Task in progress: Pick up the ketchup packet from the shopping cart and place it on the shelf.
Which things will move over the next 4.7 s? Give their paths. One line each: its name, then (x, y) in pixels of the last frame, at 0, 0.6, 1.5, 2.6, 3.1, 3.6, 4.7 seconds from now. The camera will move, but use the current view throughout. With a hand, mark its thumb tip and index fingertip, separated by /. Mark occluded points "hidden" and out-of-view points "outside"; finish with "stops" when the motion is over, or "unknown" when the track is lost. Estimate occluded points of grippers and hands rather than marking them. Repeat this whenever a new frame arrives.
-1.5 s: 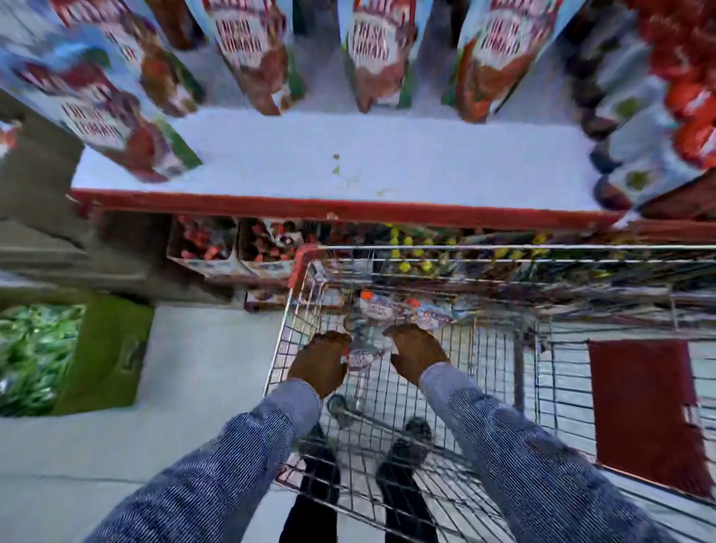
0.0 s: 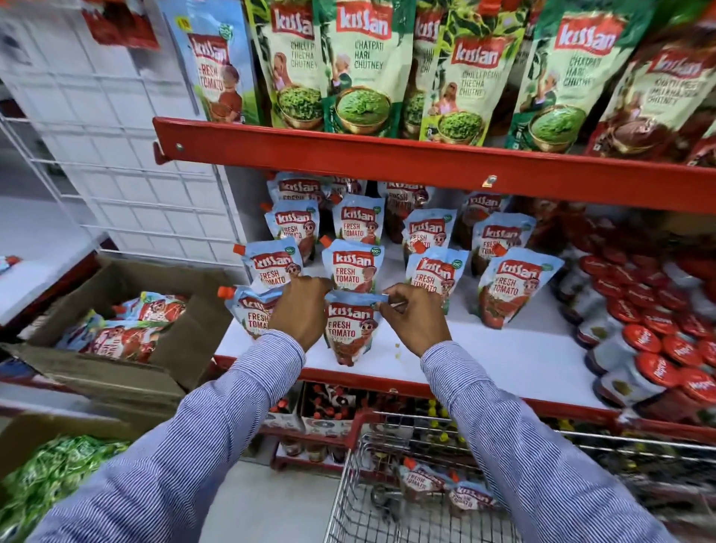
blue Kissan ketchup pouch: (423, 479) (423, 479) (434, 471) (449, 330) stops
blue Kissan ketchup pouch: (472, 495) (472, 495) (472, 495) (472, 495) (479, 491) (496, 502) (548, 347)
left hand: (310, 300)/(327, 290) (414, 466)/(417, 450) (398, 467)/(422, 448) (428, 326)/(432, 305) (468, 489)/(466, 463) (474, 486)/(478, 478) (520, 320)/(528, 311)
right hand: (383, 305)/(381, 300) (465, 459)/(460, 464) (466, 451)/(464, 452) (505, 330)/(508, 315) (512, 504)/(511, 485) (530, 490)/(518, 491) (580, 321)/(572, 318)

